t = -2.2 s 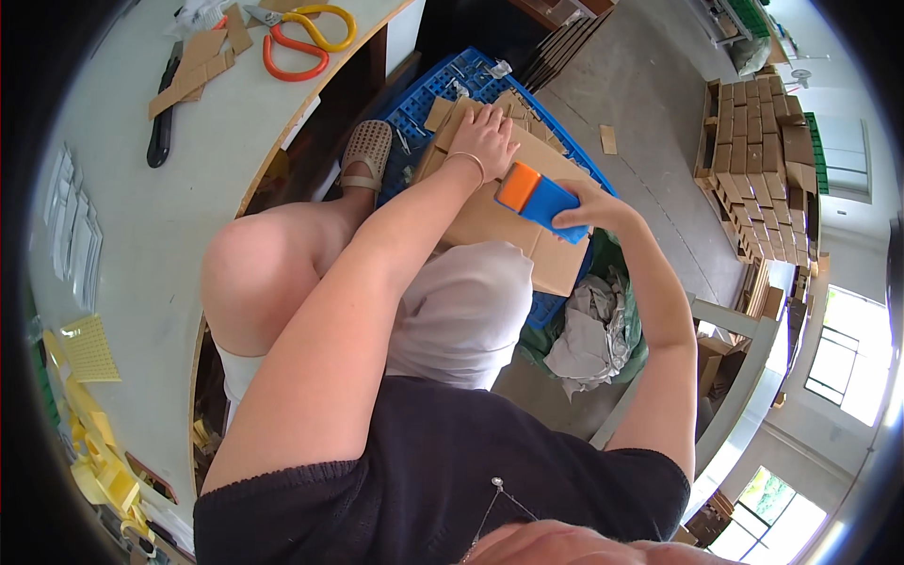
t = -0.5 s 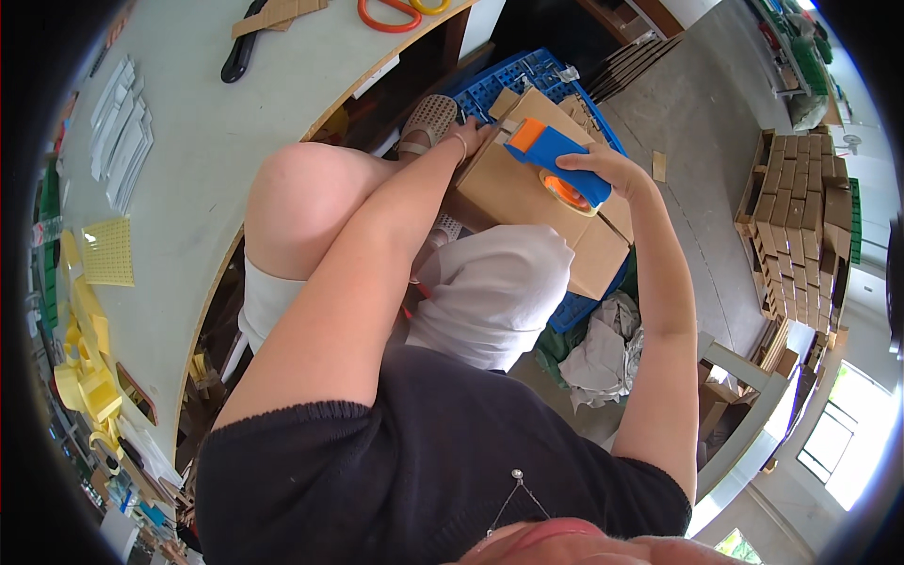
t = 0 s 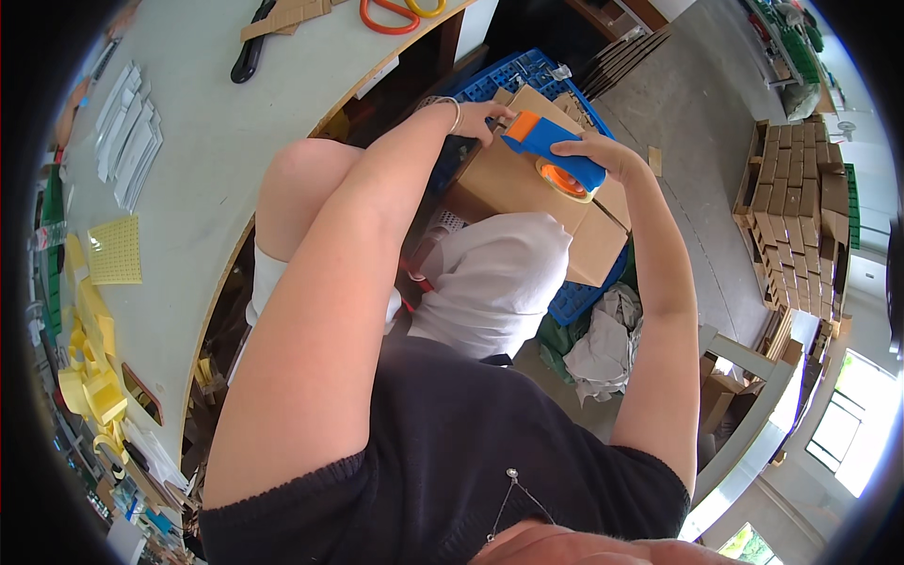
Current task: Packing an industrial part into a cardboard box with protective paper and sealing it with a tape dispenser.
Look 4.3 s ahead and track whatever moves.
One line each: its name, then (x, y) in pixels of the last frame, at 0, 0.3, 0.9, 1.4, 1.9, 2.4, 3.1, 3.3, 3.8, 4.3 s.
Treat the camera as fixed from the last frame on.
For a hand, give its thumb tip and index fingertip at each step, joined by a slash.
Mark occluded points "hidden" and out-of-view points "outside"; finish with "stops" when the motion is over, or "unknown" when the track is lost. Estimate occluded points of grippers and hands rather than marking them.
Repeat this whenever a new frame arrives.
blue and orange tape dispenser with clear tape roll: (558, 155) (559, 157) (686, 277) (659, 270) (626, 259) (573, 377) (583, 384) (578, 367) (575, 335) (600, 319)
left hand: (487, 144)/(516, 115) (494, 159)/(512, 111) (491, 150)/(504, 106) (618, 215)/(624, 189) (614, 214)/(624, 189) (559, 152)/(560, 122) (625, 347)/(616, 345) (605, 350)/(598, 348) (612, 261)/(607, 264) (648, 154)/(640, 153)
right hand: (549, 147)/(561, 150) (556, 157)/(566, 158) (687, 292)/(688, 284) (656, 280)/(655, 277) (610, 264)/(620, 264) (564, 376)/(566, 382) (550, 378)/(575, 374) (543, 365)/(565, 361) (551, 344)/(543, 332) (582, 323)/(568, 322)

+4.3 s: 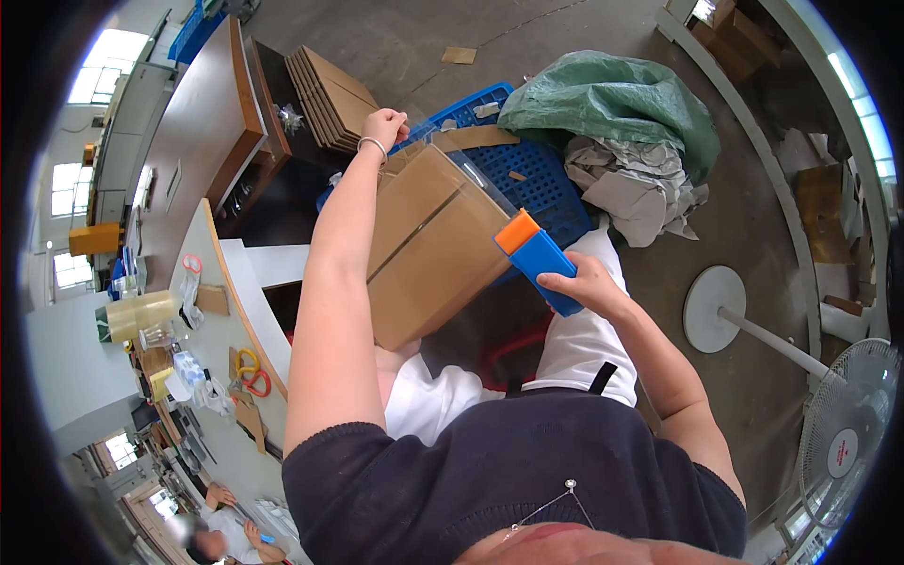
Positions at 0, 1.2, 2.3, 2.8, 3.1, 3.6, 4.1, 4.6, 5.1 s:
blue and orange tape dispenser with clear tape roll: (540, 260) (552, 260) (554, 261) (562, 277) (568, 202) (560, 197) stops
left hand: (404, 114)/(405, 123) (432, 162)/(403, 151) (431, 158)/(404, 148) (430, 161)/(405, 151) (433, 161)/(408, 151) (433, 163)/(410, 152) (432, 166)/(409, 155) (446, 167)/(417, 153) unknown
right hand: (542, 278)/(551, 276) (553, 277)/(558, 280) (541, 272)/(561, 263) (554, 278)/(564, 273) (551, 221)/(562, 216) (492, 154)/(480, 167) (458, 159)/(469, 176) (470, 172)/(471, 172) (455, 160)/(441, 157)

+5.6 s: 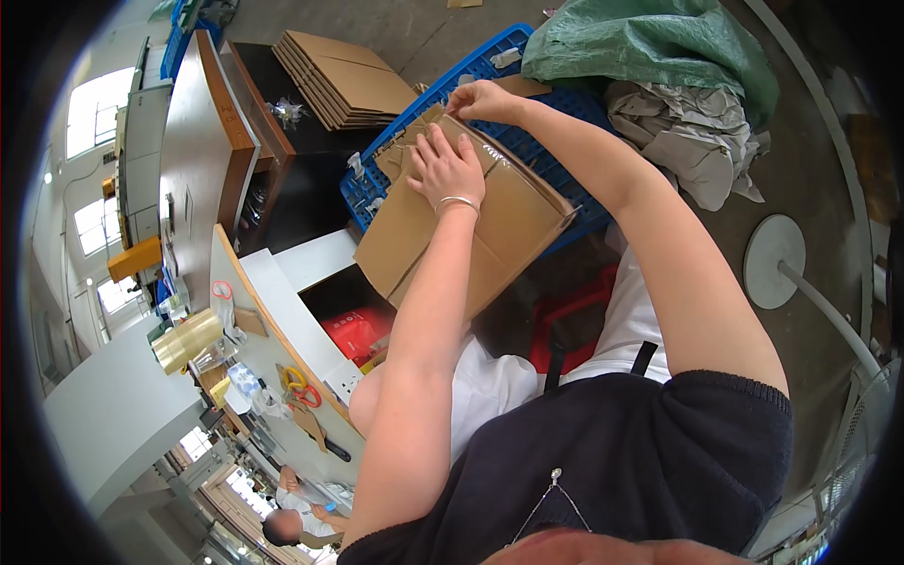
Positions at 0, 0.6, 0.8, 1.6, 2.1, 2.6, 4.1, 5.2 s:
blue and orange tape dispenser with clear tape roll: (607, 156) (607, 156) (607, 156) (607, 156) (607, 156) (602, 157) (500, 349) (487, 310)
right hand: (457, 117)/(443, 109) (528, 153)/(508, 148) (580, 171)/(569, 180) (575, 182)/(568, 192) (512, 152)/(499, 150) (581, 173)/(598, 162) (517, 372)/(513, 332) (498, 326)/(508, 305)

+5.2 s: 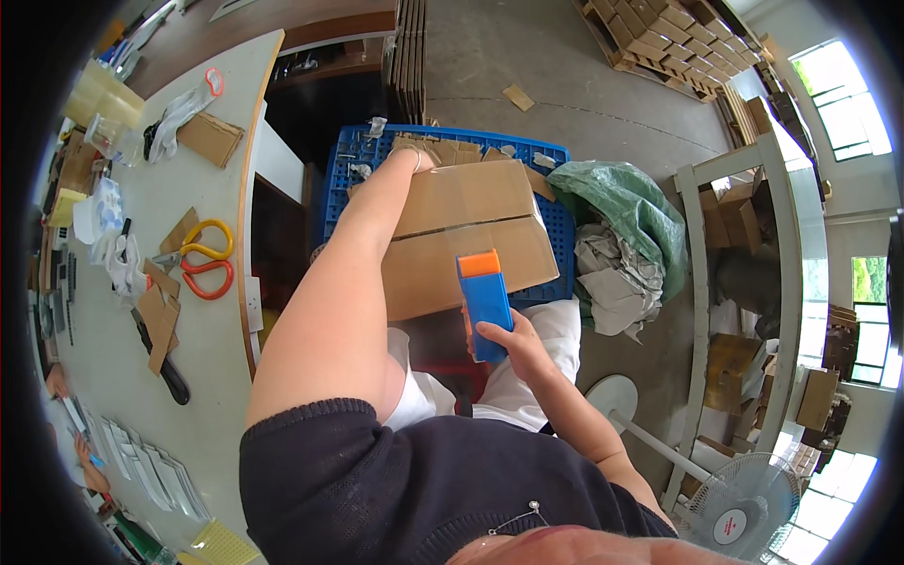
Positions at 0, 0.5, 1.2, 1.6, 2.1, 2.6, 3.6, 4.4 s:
blue and orange tape dispenser with clear tape roll: (484, 304) (504, 401) (473, 340) (479, 362) (452, 374) (471, 414) (475, 454) (465, 475)
left hand: (438, 171)/(430, 167) (465, 198)/(464, 165) (464, 286)/(487, 240) (459, 284)/(462, 273) (453, 317)/(451, 323) (478, 369)/(493, 351) (486, 420)/(506, 414) (481, 443)/(482, 438)
right hand: (482, 323)/(479, 315) (496, 412)/(489, 396) (462, 337)/(469, 341) (473, 377)/(476, 361) (448, 396)/(459, 370) (469, 416)/(479, 405) (481, 443)/(488, 439) (479, 466)/(485, 462)

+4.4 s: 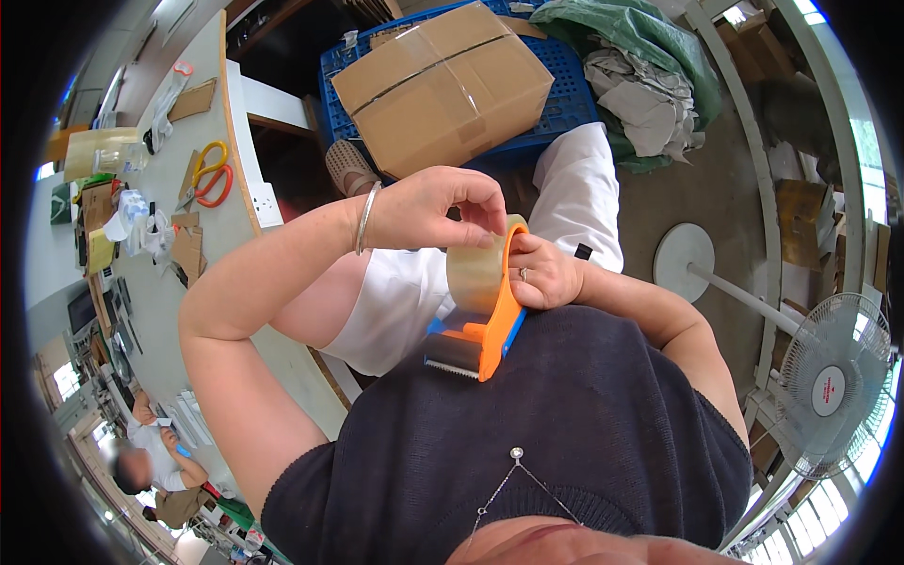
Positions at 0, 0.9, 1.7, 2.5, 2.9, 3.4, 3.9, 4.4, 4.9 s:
blue and orange tape dispenser with clear tape roll: (480, 294) (481, 288) (488, 144) (468, 124) (467, 123) (462, 121) (460, 118) (453, 111) (443, 89)
left hand: (485, 243)/(484, 235) (489, 225)/(490, 222) (491, 165)/(501, 135) (482, 155)/(465, 137) (477, 154)/(463, 132) (477, 151)/(463, 128) (472, 147)/(461, 125) (468, 141)/(456, 119) (462, 124)/(447, 102)
right hand: (510, 294)/(515, 285) (508, 287)/(514, 278) (542, 186)/(521, 132) (527, 113)/(487, 93) (516, 116)/(482, 94) (525, 109)/(484, 89) (515, 123)/(508, 82) (521, 109)/(529, 98) (497, 113)/(510, 108)

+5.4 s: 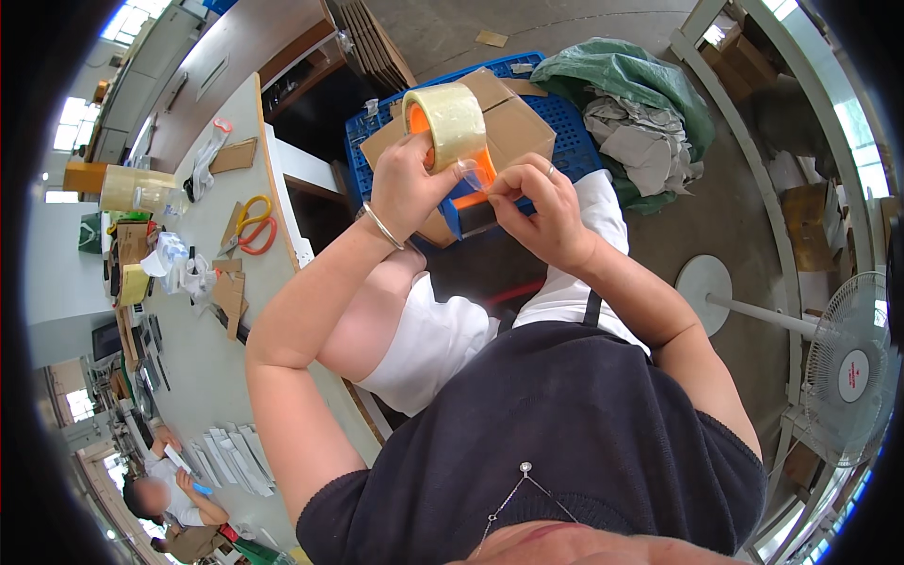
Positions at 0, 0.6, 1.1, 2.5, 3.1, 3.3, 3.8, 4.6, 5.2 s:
blue and orange tape dispenser with clear tape roll: (455, 153) (450, 144) (494, 172) (515, 271) (539, 288) (528, 275) (491, 270) (562, 242) (619, 191)
left hand: (472, 166)/(453, 142) (460, 151)/(451, 128) (473, 165)/(448, 116) (479, 255)/(485, 244) (457, 288)/(465, 288) (459, 310)/(462, 315) (457, 334)/(458, 328) (378, 362)/(358, 372) (363, 402)/(363, 402)
right hand: (497, 202)/(502, 194) (549, 180)/(543, 162) (490, 193)/(484, 159) (509, 281)/(493, 258) (528, 308)/(521, 281) (526, 295)/(523, 268) (510, 295)/(489, 264) (553, 253)/(545, 228) (593, 198)/(597, 174)

